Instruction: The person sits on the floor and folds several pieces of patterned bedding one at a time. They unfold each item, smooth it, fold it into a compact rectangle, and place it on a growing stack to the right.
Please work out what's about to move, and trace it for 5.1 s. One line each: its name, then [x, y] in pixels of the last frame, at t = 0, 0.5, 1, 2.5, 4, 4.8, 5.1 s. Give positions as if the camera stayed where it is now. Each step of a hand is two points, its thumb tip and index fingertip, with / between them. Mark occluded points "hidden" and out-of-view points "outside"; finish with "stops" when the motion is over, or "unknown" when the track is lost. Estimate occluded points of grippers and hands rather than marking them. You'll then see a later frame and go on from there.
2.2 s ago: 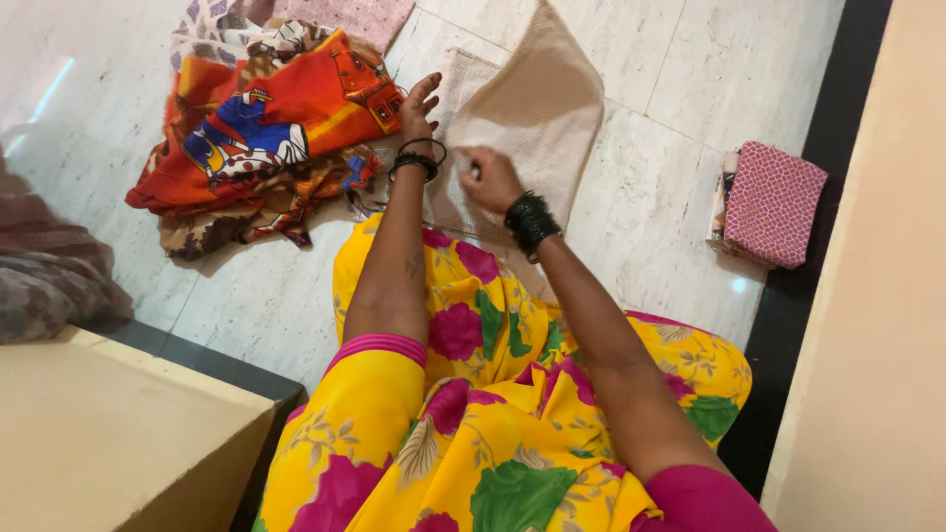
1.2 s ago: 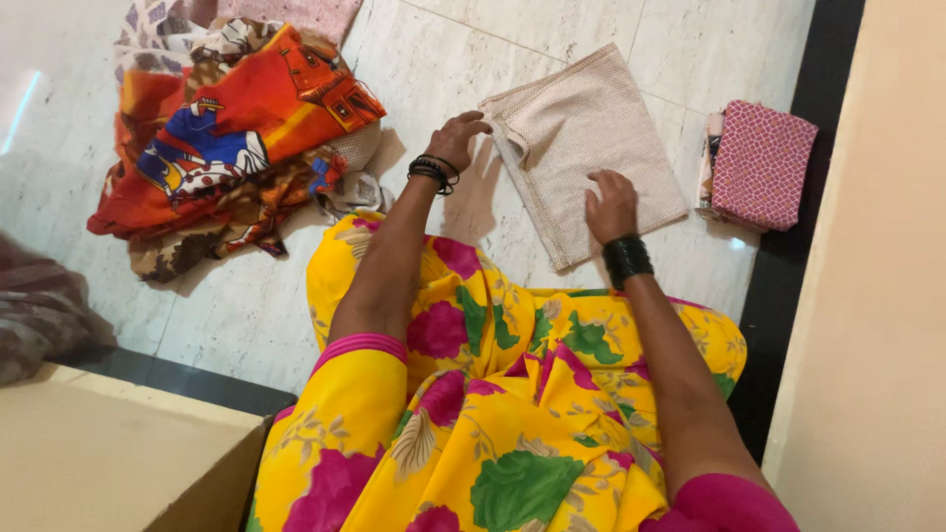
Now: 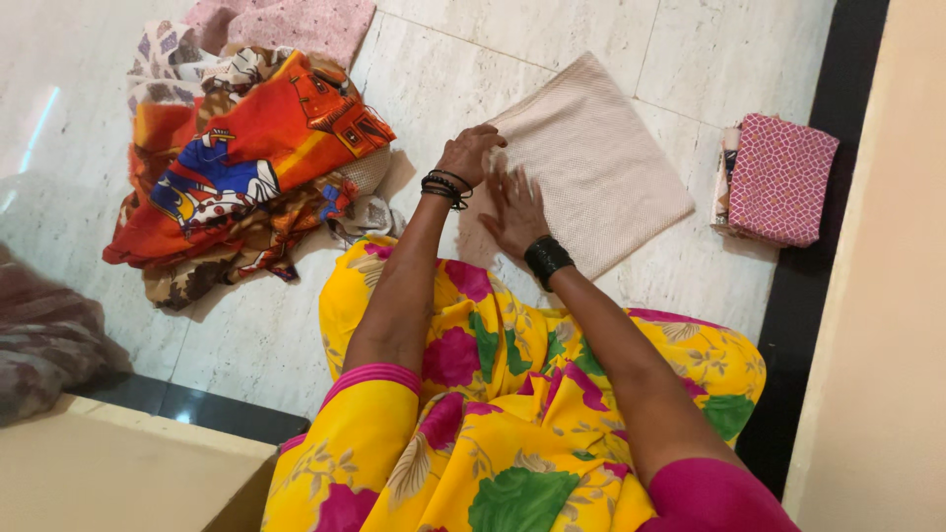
beige textured cloth: [579, 170] [573, 180] [578, 188] [570, 213] [564, 198] [568, 199] [537, 186]
left hand: [478, 156]/[501, 142] [460, 190]/[473, 185] [471, 227]/[478, 217] [487, 168]/[506, 170] [500, 214]/[501, 217] [539, 239]/[565, 225] [497, 160]/[506, 141]
right hand: [481, 215]/[493, 170] [598, 255]/[606, 235] [603, 269]/[628, 246] [660, 213]/[661, 207] [652, 197]/[689, 196] [631, 226]/[634, 217] [565, 180]/[579, 166]

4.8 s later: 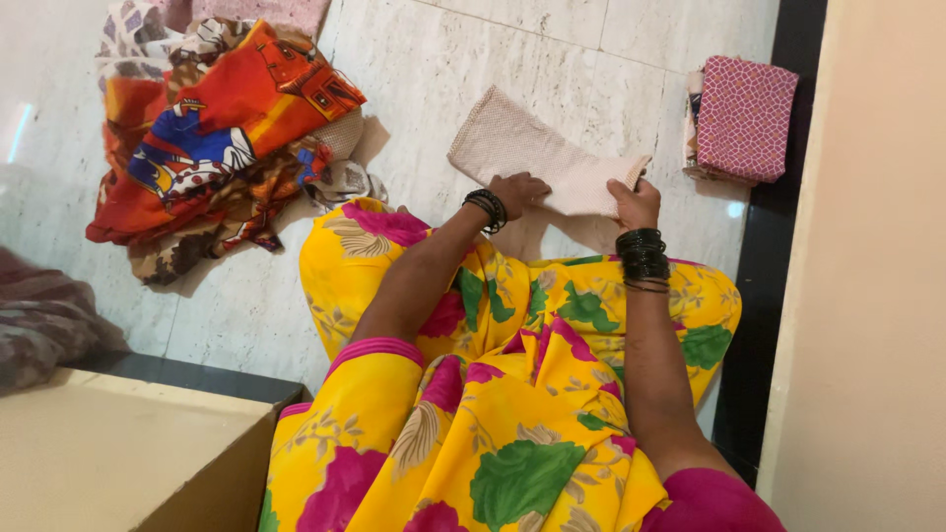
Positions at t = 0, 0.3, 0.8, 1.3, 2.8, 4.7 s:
beige textured cloth: [547, 160] [513, 144] [491, 133] [493, 158] [744, 128] [744, 128]
orange and brown printed cloth: [219, 143] [219, 143] [219, 143] [219, 143] [219, 143] [395, 74]
left hand: [520, 202]/[545, 187] [471, 122]/[480, 102] [448, 117]/[462, 102] [448, 164]/[455, 165] [449, 158]/[468, 152] [351, 30]/outside
right hand: [610, 180]/[613, 172] [539, 134]/[553, 120] [476, 187]/[485, 155] [516, 154]/[541, 139] [633, 167]/[695, 150] [522, 242]/[559, 191]

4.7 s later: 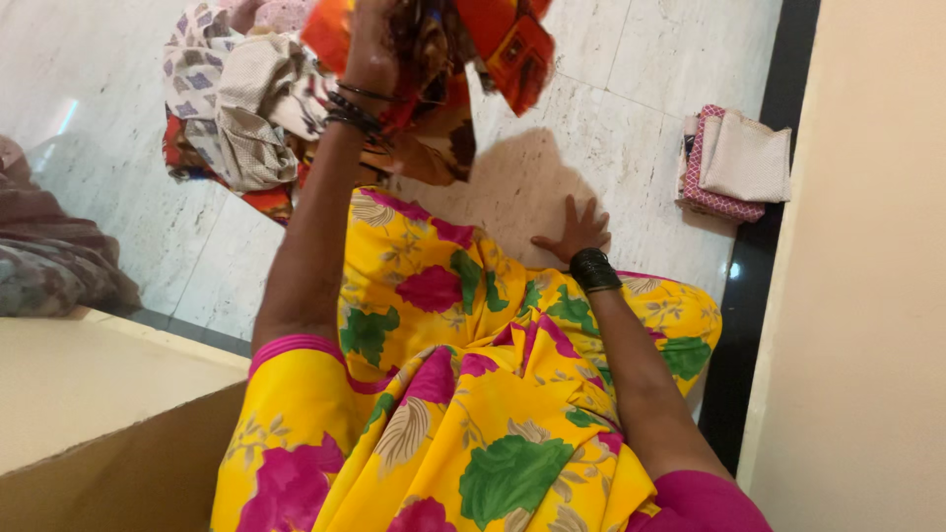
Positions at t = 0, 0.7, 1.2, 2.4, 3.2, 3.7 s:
orange and brown printed cloth: [432, 62] [562, 182] [619, 157] [562, 163] [548, 169] [559, 171]
left hand: [395, 16]/outside [516, 197]/[538, 177] [475, 156]/[505, 102] [583, 185]/[615, 118] [576, 214]/[606, 187] [513, 104]/[559, 74]
right hand: [532, 243]/[572, 197] [668, 136]/[661, 121] [809, 121]/[823, 104] [668, 142]/[675, 122] [613, 157]/[616, 149] [619, 174]/[625, 148]

